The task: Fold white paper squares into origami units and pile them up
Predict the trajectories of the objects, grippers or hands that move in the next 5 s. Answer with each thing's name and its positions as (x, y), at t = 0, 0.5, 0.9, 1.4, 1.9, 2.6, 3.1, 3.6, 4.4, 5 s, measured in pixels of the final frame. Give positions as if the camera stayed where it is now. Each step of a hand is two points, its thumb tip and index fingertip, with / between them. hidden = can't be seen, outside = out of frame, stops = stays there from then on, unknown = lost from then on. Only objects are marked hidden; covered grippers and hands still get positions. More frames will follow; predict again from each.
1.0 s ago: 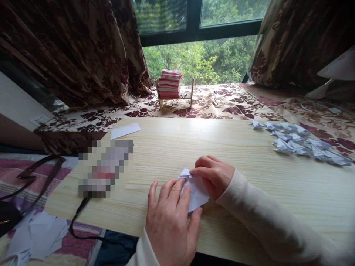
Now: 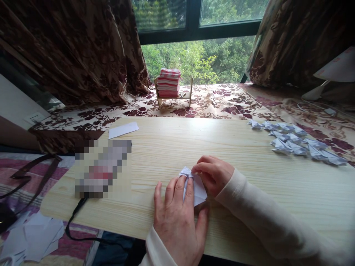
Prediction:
partly folded white paper: (196, 188) (195, 190) (194, 189) (193, 192) (189, 191) (195, 192) (203, 157) (201, 158) (203, 157) (203, 153)
left hand: (205, 205)/(195, 181) (203, 210)/(194, 185) (199, 217)/(194, 187) (194, 204)/(189, 182) (184, 201)/(183, 181) (184, 185)/(183, 175) (206, 149)/(204, 150) (205, 150)/(202, 150) (204, 149)/(208, 153) (207, 153)/(214, 152)
right hand: (200, 172)/(191, 174) (195, 175)/(182, 176) (194, 177)/(183, 179) (196, 175)/(184, 176) (190, 176)/(188, 171) (200, 175)/(198, 174) (215, 148)/(214, 147) (216, 148)/(213, 149) (216, 149)/(212, 148) (215, 150)/(210, 148)

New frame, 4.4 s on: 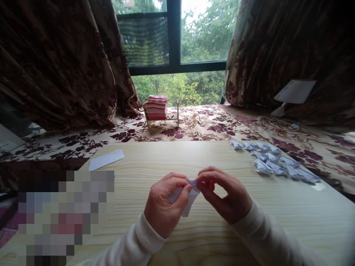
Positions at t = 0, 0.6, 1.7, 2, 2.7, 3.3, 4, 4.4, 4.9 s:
partly folded white paper: (189, 196) (187, 192) (188, 197) (186, 196) (182, 196) (191, 200) (192, 205) (193, 208) (196, 197)
left hand: (189, 186)/(193, 190) (192, 191)/(199, 192) (189, 185)/(192, 190) (191, 189)/(195, 192) (193, 189)/(192, 191) (187, 184)/(190, 184) (189, 183)/(196, 186) (190, 184)/(194, 184) (187, 184)/(190, 182)
right hand: (201, 185)/(197, 185) (200, 186)/(195, 185) (199, 186)/(198, 185) (198, 185)/(195, 185) (198, 182)/(198, 188) (199, 181)/(197, 179) (199, 183)/(198, 190) (198, 188)/(198, 195) (202, 187)/(201, 190)

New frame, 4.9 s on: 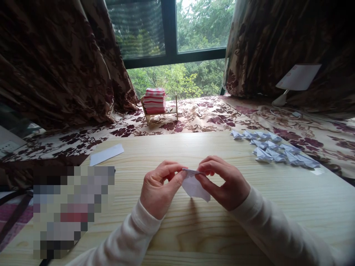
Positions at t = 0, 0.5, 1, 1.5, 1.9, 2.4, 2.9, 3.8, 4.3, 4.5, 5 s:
partly folded white paper: (195, 185) (197, 188) (195, 198) (199, 185) (197, 189) (196, 188) (199, 195) (199, 200) (198, 200) (195, 199) (194, 197)
left hand: (186, 173)/(189, 171) (188, 175)/(192, 175) (187, 174)/(186, 185) (183, 170)/(188, 183) (189, 179)/(194, 185) (189, 173)/(193, 185) (191, 178)/(194, 186) (192, 178)/(198, 181) (189, 178)/(195, 179) stops
right hand: (200, 175)/(199, 178) (199, 174)/(198, 179) (194, 178)/(195, 187) (201, 167)/(197, 174) (197, 172)/(192, 172) (198, 172)/(195, 174) (197, 173)/(195, 170) (196, 175)/(193, 174) (197, 180)/(190, 175) (195, 183)/(189, 174) (195, 179)/(188, 174)

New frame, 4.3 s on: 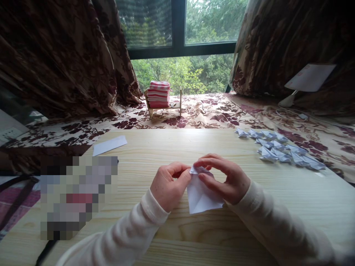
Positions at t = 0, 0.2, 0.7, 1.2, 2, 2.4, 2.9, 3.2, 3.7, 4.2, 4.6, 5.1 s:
partly folded white paper: (202, 193) (199, 192) (198, 190) (197, 186) (197, 188) (200, 188) (201, 183) (200, 192) (199, 196) (200, 203) (202, 208) (195, 165)
left hand: (194, 172)/(199, 173) (194, 171)/(200, 172) (194, 170)/(200, 173) (195, 169)/(201, 173) (194, 170)/(198, 173) (194, 170)/(196, 175) (195, 174)/(198, 179) (196, 172)/(198, 180) (197, 173)/(191, 179) (192, 174)/(183, 185) (195, 176)/(190, 185) (181, 159)/(180, 163)
right hand: (202, 174)/(195, 169) (199, 177)/(194, 168) (200, 173)/(193, 167) (201, 172)/(196, 172) (202, 172)/(196, 173) (203, 173)/(196, 174) (202, 166)/(201, 169) (200, 167)/(201, 172) (196, 169)/(198, 179) (196, 173)/(203, 186) (194, 177)/(202, 188) (215, 148)/(211, 158)

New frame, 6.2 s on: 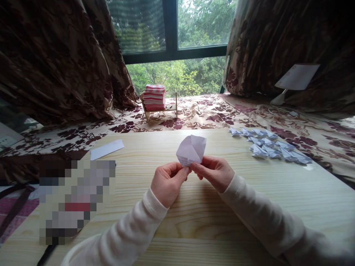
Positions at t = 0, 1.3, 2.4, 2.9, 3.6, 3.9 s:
partly folded white paper: (191, 151) (194, 159) (198, 163) (198, 163) (192, 159) (186, 205)
left hand: (193, 167)/(189, 179) (187, 167)/(184, 177) (184, 164)/(183, 177) (179, 161)/(180, 168) (190, 178)/(190, 188) (178, 222)/(173, 245)
right hand: (190, 164)/(190, 169) (189, 170)/(192, 177) (190, 170)/(186, 174) (191, 170)/(188, 173) (192, 168)/(195, 178) (188, 196)/(184, 186)

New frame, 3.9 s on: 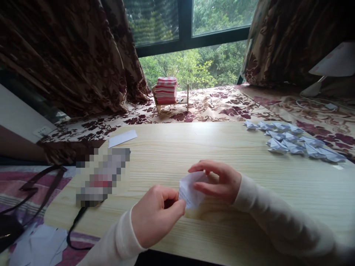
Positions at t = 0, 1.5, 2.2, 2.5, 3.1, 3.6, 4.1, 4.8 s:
partly folded white paper: (193, 189) (186, 198) (185, 199) (186, 199) (187, 199) (188, 200) (191, 196) (192, 197)
left hand: (184, 203)/(179, 220) (178, 211)/(186, 195) (178, 212)/(187, 194) (178, 212)/(187, 196) (179, 213)/(187, 194) (180, 211)/(189, 195) (186, 213)/(192, 196) (186, 217)/(192, 196)
right hand: (195, 182)/(192, 173) (192, 195)/(186, 198) (189, 196)/(188, 200) (195, 204)/(188, 205) (196, 203)/(188, 198) (202, 200)/(191, 192) (211, 189)/(205, 182) (198, 188)/(198, 185)

